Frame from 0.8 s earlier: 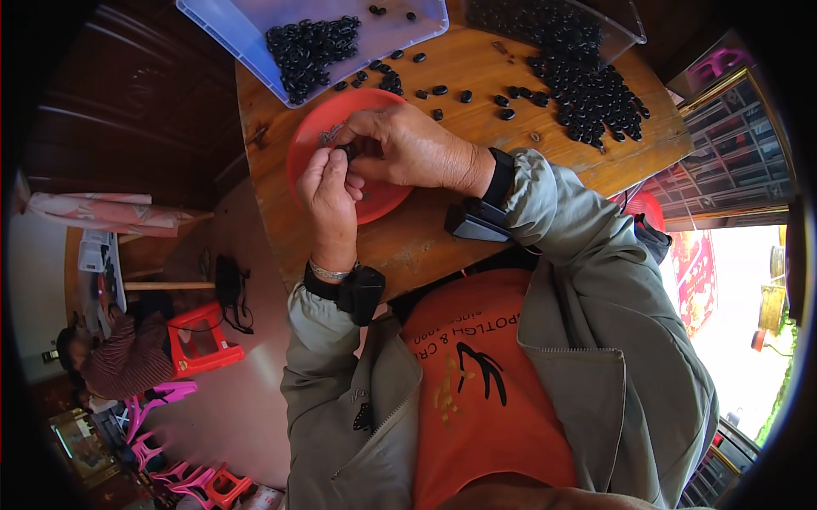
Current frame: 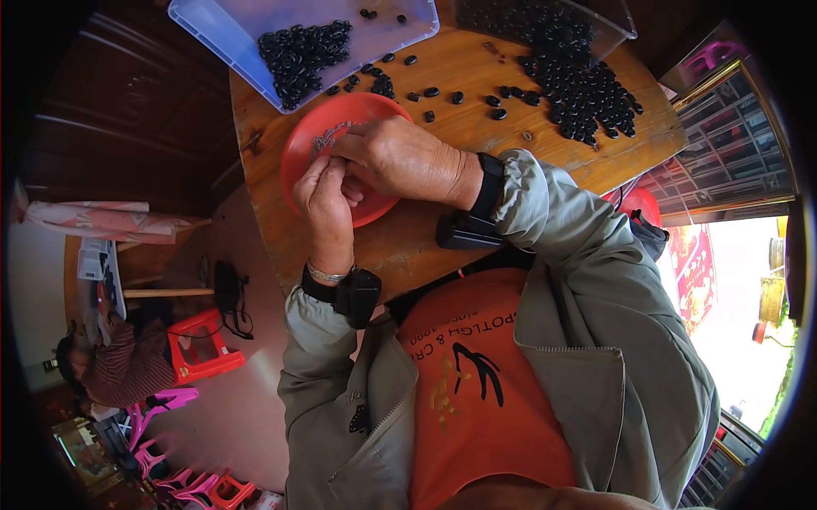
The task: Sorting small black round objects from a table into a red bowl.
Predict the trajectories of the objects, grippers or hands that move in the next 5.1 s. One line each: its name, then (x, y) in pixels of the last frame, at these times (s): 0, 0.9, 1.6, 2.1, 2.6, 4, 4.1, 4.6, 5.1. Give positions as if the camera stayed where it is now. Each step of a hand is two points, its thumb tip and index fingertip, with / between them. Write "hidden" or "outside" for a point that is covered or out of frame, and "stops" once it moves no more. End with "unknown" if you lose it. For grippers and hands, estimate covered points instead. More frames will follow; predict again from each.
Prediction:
small black oval piece: (429, 116) (429, 116) (429, 116) (429, 116) (429, 116) (429, 116) (429, 116) (429, 116) (401, 128)
left hand: (334, 157)/(353, 169) (316, 158)/(337, 164) (314, 160)/(334, 165) (309, 161)/(332, 166) (311, 163)/(328, 153) (321, 158)/(339, 171) (314, 161)/(332, 170) (315, 156)/(334, 162) (323, 153)/(337, 162)
right hand: (355, 170)/(345, 156) (347, 174)/(321, 148) (347, 170)/(327, 149) (345, 173)/(323, 151) (347, 175)/(326, 155) (345, 174)/(324, 152) (347, 173)/(332, 149) outside (432, 112)/(432, 107)

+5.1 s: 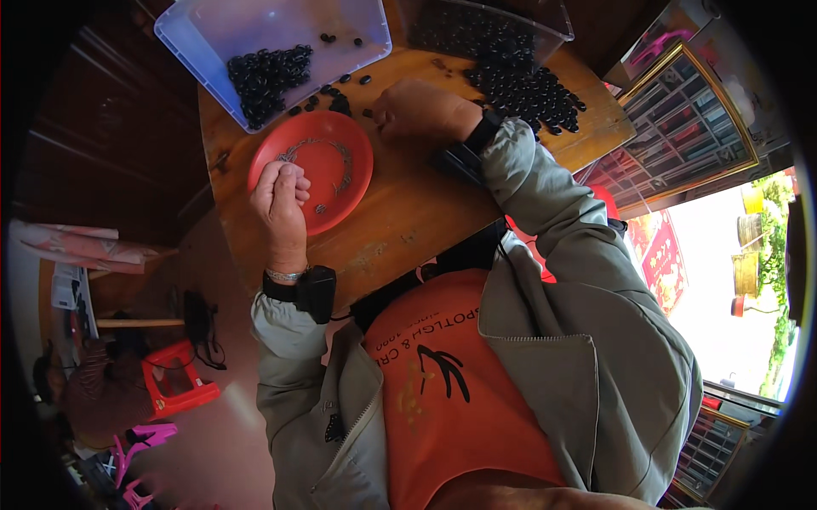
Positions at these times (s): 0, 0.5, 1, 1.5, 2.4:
small black oval piece: (357, 141) (333, 154) (310, 167) (295, 170) (278, 171)
left hand: (286, 165)/(300, 173) (296, 167)/(305, 171) (308, 170)/(312, 175) (298, 173)/(305, 181) (275, 172)/(286, 173)
right hand: (386, 126)/(386, 122) (355, 127)/(356, 121) (308, 164)/(317, 165) (310, 144)/(312, 147) (328, 176)/(318, 175)

